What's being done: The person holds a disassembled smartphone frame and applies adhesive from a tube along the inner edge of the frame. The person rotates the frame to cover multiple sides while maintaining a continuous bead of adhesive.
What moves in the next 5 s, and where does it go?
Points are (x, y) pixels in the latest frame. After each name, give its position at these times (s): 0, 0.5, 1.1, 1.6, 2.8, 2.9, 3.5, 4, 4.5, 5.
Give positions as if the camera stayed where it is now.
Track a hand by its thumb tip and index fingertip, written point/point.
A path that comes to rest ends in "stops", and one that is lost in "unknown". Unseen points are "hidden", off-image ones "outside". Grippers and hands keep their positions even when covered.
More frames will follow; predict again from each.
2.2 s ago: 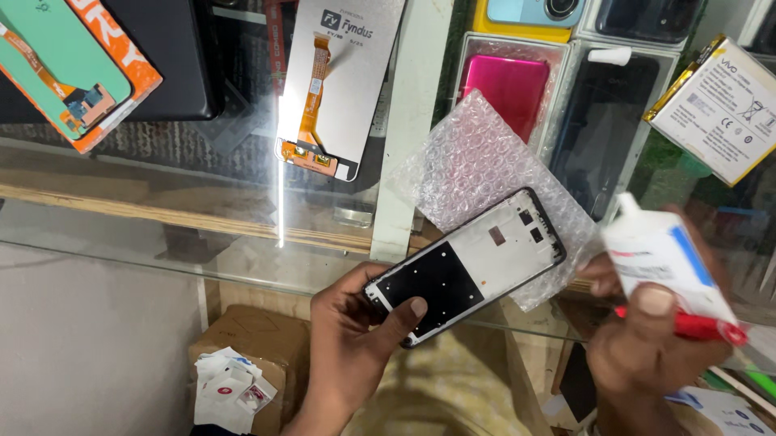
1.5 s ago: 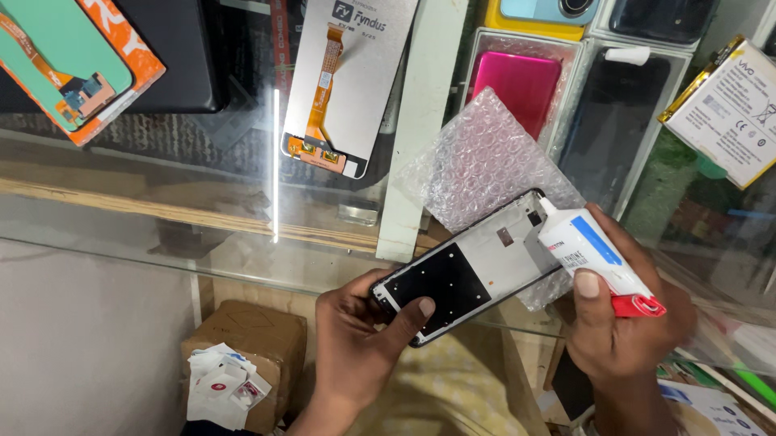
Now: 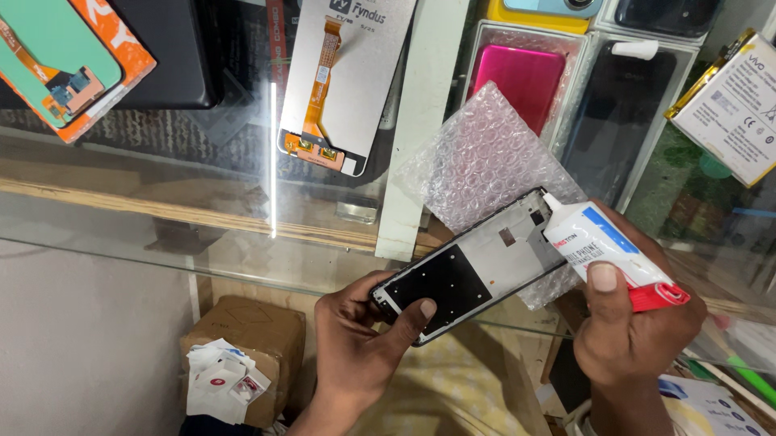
white, blue and red glue tube: (607, 253) (610, 260) (606, 270) (606, 277) (611, 296) (612, 297) (616, 308) (618, 315) (619, 318) (617, 327)
right hand: (604, 255)/(604, 214) (607, 263)/(605, 220) (600, 270)/(605, 231) (602, 281)/(608, 236) (610, 298)/(615, 252) (610, 300)/(614, 253) (614, 310)/(614, 263) (616, 316)/(612, 275) (618, 321)/(618, 278) (616, 330)/(613, 292)

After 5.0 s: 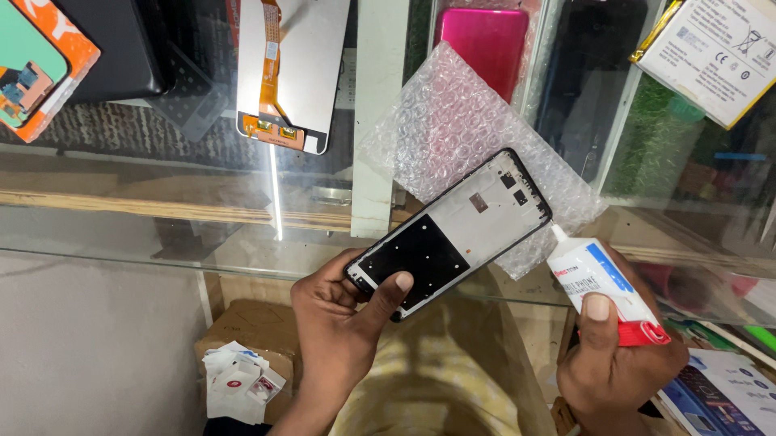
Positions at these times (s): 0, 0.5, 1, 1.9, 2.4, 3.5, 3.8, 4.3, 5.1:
black and silver smartphone frame: (449, 236) (447, 234) (454, 253) (426, 235) (435, 221) stops
white, blue and red glue tube: (601, 288) (739, 329) (615, 292) (571, 220) (550, 205) (505, 177) (507, 179) (502, 187) (506, 197)
left hand: (403, 274)/(397, 263) (405, 272)/(397, 263) (416, 296)/(407, 279) (458, 290)/(446, 243) (464, 270)/(458, 246) stops
right hand: (599, 290)/(597, 253) (732, 362)/(670, 307) (617, 313)/(606, 248) (577, 239)/(560, 173) (540, 213)/(542, 160) (495, 182)/(502, 131) (498, 185)/(503, 137) (492, 189)/(504, 141) (495, 203)/(505, 161)

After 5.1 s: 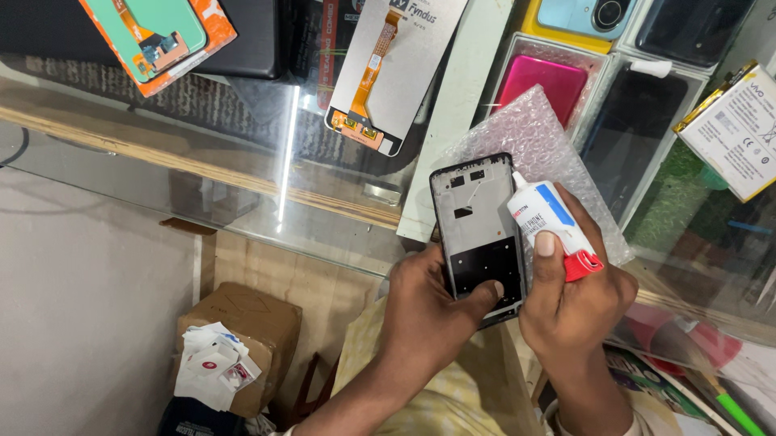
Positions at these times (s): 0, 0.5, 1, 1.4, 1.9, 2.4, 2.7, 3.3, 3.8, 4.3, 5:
white, blue and red glue tube: (553, 226) (552, 237) (553, 250) (553, 258) (555, 270) (556, 280) (555, 285) (556, 301) (556, 308) (555, 314) (555, 327)
right hand: (544, 229)/(556, 195) (544, 240)/(558, 205) (547, 253)/(560, 214) (550, 261)/(562, 223) (551, 272)/(563, 233) (551, 280)/(563, 243) (551, 287)/(565, 248) (549, 302)/(563, 264) (552, 310)/(563, 272) (551, 314)/(561, 277) (551, 327)/(562, 291)

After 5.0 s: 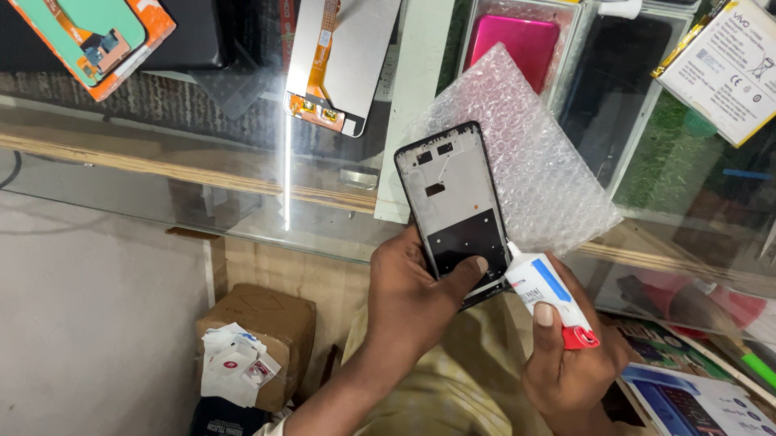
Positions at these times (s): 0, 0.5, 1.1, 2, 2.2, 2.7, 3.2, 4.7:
white, blue and red glue tube: (549, 297) (549, 304) (551, 312) (553, 325) (554, 328) (555, 336) (556, 341) (567, 215)
right hand: (545, 298)/(556, 260) (547, 305)/(556, 266) (547, 314)/(556, 276) (550, 324)/(558, 289) (551, 327)/(560, 291) (552, 332)/(560, 298) (551, 337)/(557, 305) (552, 215)/(562, 172)

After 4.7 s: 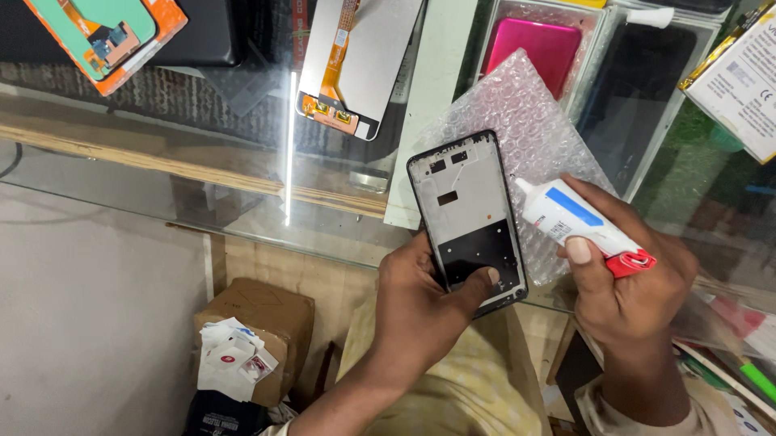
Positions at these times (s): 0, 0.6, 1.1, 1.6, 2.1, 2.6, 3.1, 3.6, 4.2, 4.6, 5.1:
black and silver smartphone frame: (467, 225) (467, 226) (468, 227) (469, 227) (468, 226) (469, 222) (467, 215) (452, 164) stops
white, blue and red glue tube: (583, 226) (573, 224) (573, 229) (578, 231) (575, 222) (691, 187) outside (714, 307) (587, 289) (579, 287) (581, 287)
left hand: (491, 270)/(487, 241) (490, 271)/(484, 241) (491, 272)/(488, 243) (491, 271)/(487, 243) (490, 272)/(486, 243) (490, 263)/(484, 237) (490, 261)/(490, 230) (492, 208)/(488, 193) (486, 211)/(481, 200) stops
right hand: (568, 226)/(578, 182) (560, 225)/(568, 180) (562, 229)/(569, 184) (565, 231)/(573, 186) (561, 227)/(574, 181) (698, 200)/(652, 153) outside (704, 322)/(725, 268) (576, 292)/(599, 247) (567, 286)/(590, 243) (571, 288)/(590, 243)

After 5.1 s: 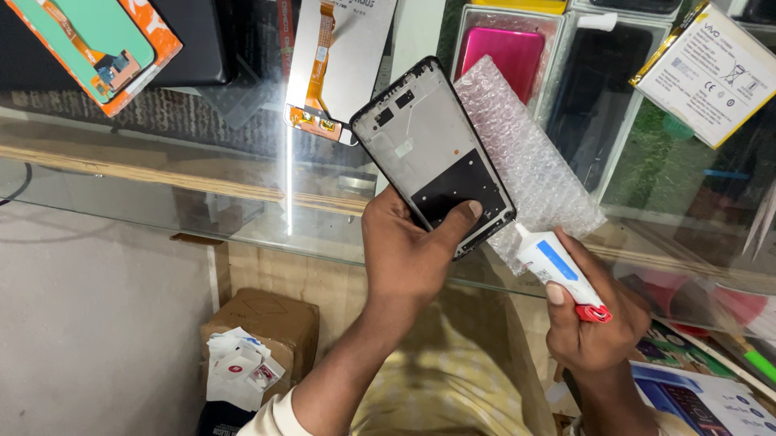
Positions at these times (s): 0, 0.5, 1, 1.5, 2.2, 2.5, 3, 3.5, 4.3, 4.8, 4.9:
white, blue and red glue tube: (561, 272) (564, 271) (559, 275) (559, 277) (555, 279) (555, 279) (549, 282) (547, 283) (543, 284) stops
right hand: (552, 274)/(568, 231) (551, 273)/(570, 230) (550, 275)/(566, 234) (549, 276)/(563, 232) (543, 277)/(560, 235) (545, 279)/(559, 235) (542, 281)/(554, 239) (538, 283)/(552, 240) (533, 284)/(548, 239) stops

